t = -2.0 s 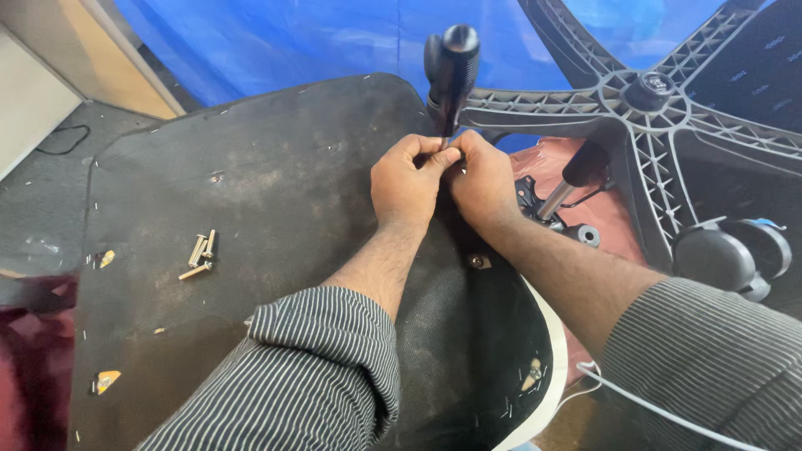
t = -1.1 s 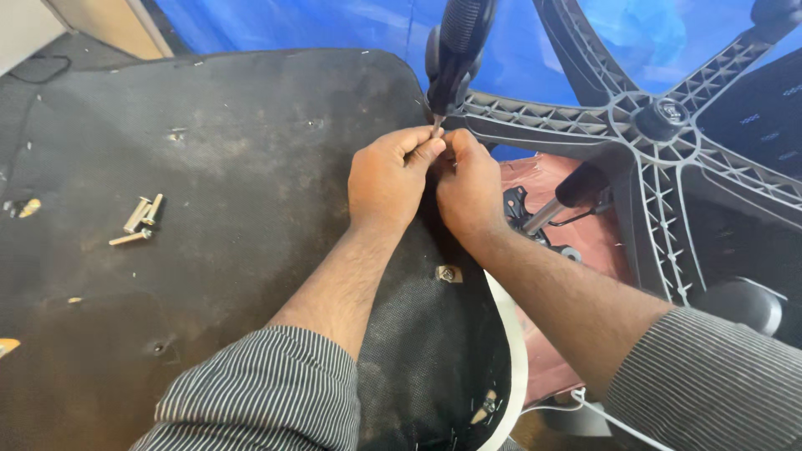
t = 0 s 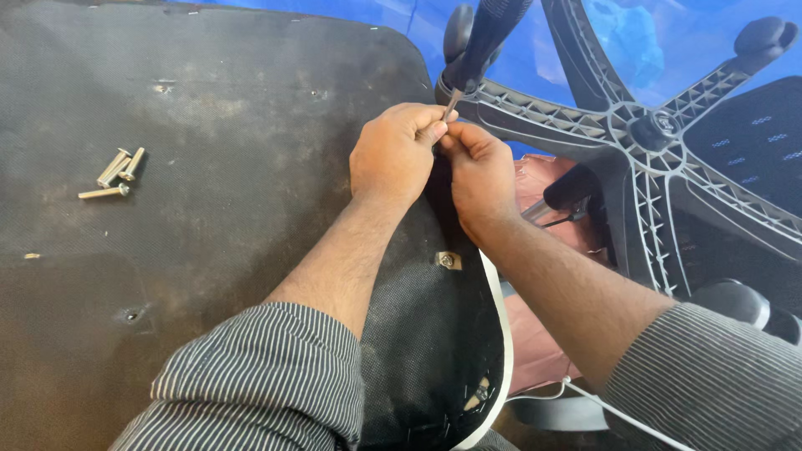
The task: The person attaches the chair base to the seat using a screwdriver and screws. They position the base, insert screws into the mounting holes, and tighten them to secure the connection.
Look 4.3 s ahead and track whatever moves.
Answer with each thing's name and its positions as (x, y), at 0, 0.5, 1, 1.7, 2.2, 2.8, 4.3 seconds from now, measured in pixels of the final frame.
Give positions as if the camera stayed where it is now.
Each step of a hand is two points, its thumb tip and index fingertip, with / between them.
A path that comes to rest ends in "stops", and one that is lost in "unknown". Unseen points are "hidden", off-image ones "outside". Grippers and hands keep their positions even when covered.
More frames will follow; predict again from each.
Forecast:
black-handled screwdriver: (479, 53) (485, 48) (468, 46) (479, 53) (483, 55) (488, 68) (475, 64)
left hand: (443, 125)/(449, 117) (445, 126)/(447, 119) (433, 141)/(436, 136) (431, 158)/(432, 139) (431, 157)/(430, 139) (431, 157)/(422, 146) (446, 152)/(419, 139)
right hand: (443, 142)/(431, 130) (512, 94)/(528, 60) (505, 8)/outside (507, 30)/outside (500, 34)/outside (490, 40)/outside (470, 26)/outside

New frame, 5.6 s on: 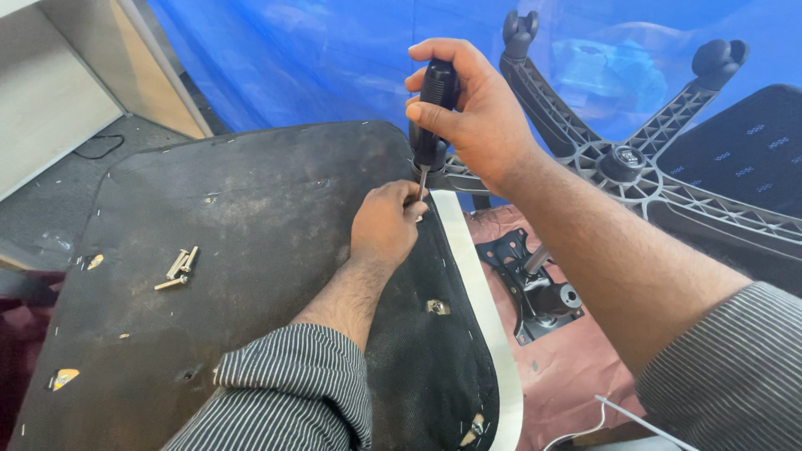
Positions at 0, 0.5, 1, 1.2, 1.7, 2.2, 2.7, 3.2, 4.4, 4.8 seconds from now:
left hand: (425, 205)/(422, 195) (420, 205)/(419, 202) (416, 212)/(427, 205) (412, 212)/(426, 209) (416, 210)/(425, 201) (416, 210)/(424, 202) (410, 217)/(421, 193) (395, 217)/(411, 202) (421, 209)/(415, 203) (415, 208)/(415, 202)
right hand: (410, 115)/(414, 56) (408, 129)/(411, 50) (420, 164)/(421, 126) (434, 149)/(463, 67) (424, 129)/(426, 72) (410, 116)/(417, 69) (418, 118)/(430, 72) (422, 129)/(440, 68) (441, 100)/(432, 58) (447, 100)/(432, 65)

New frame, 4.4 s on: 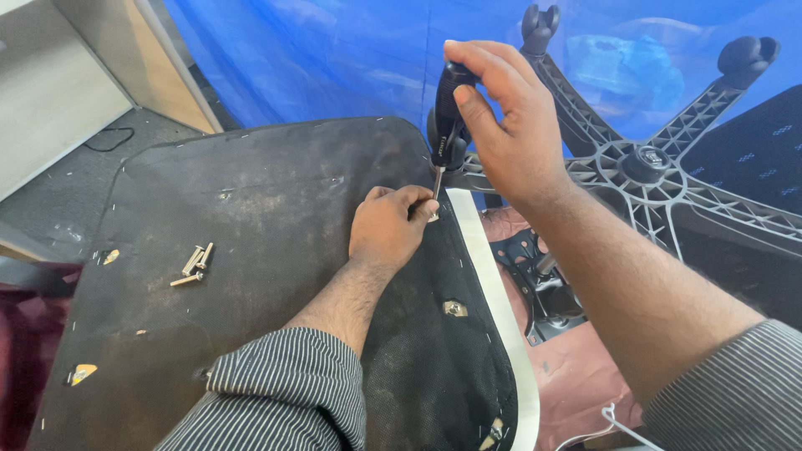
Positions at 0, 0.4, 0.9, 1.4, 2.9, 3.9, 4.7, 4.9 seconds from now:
right hand: (459, 94)/(450, 50) (465, 94)/(451, 57) (458, 99)/(448, 65) (461, 85)/(450, 49) (447, 98)/(461, 49) (440, 132)/(472, 47) (439, 112)/(473, 48) (433, 117)/(452, 52)

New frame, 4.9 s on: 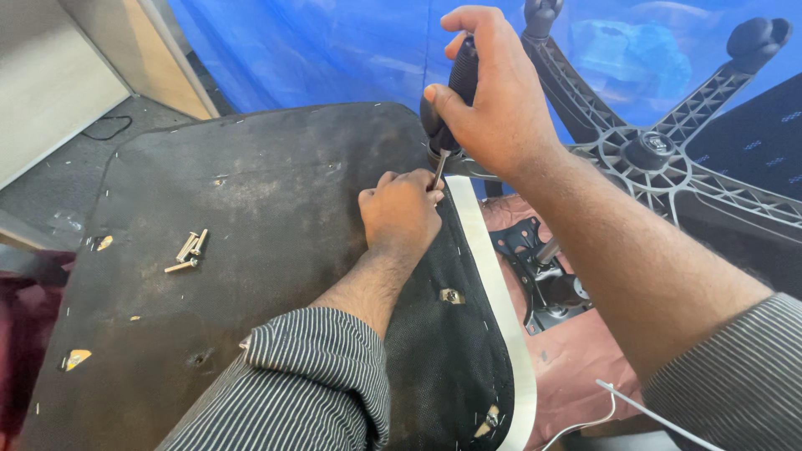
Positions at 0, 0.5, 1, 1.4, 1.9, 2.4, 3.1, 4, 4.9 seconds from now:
right hand: (437, 99)/(458, 29) (429, 101)/(450, 36) (437, 90)/(452, 41) (439, 83)/(452, 43) (444, 66)/(453, 49) (438, 72)/(445, 46) (439, 71)/(450, 45) (431, 59)/(445, 43) (436, 61)/(445, 50)

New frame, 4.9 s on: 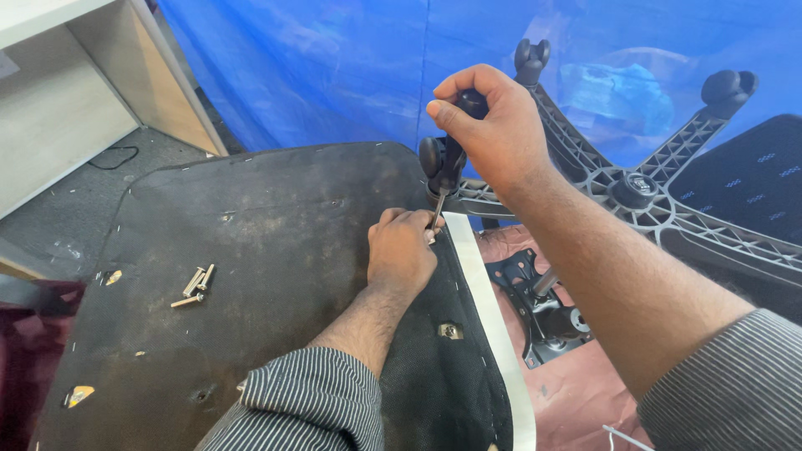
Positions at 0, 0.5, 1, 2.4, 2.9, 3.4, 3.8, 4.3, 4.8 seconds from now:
right hand: (434, 110)/(441, 99) (435, 115)/(445, 98) (433, 121)/(444, 102) (455, 136)/(461, 80) (452, 137)/(459, 90) (462, 139)/(452, 89) (442, 146)/(463, 81) (449, 144)/(458, 80) (451, 157)/(472, 88)

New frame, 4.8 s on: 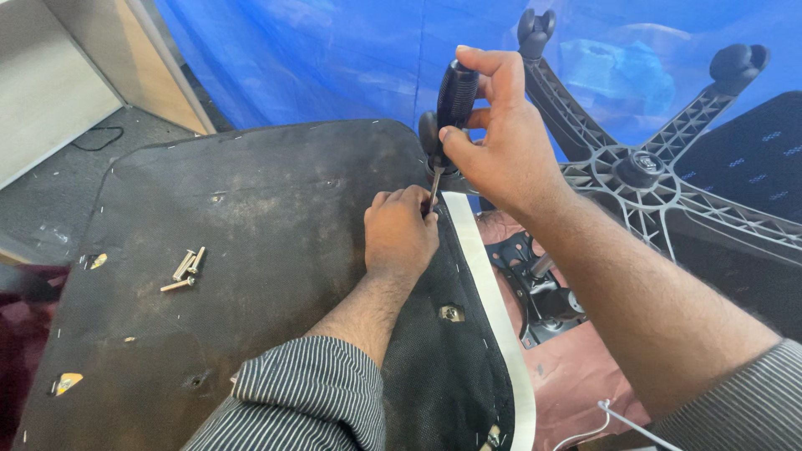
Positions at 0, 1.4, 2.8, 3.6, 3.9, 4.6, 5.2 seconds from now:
right hand: (449, 134)/(472, 57) (444, 141)/(470, 50) (446, 142)/(476, 41) (451, 146)/(463, 47) (445, 149)/(468, 42) (442, 150)/(463, 52) (433, 144)/(464, 47)

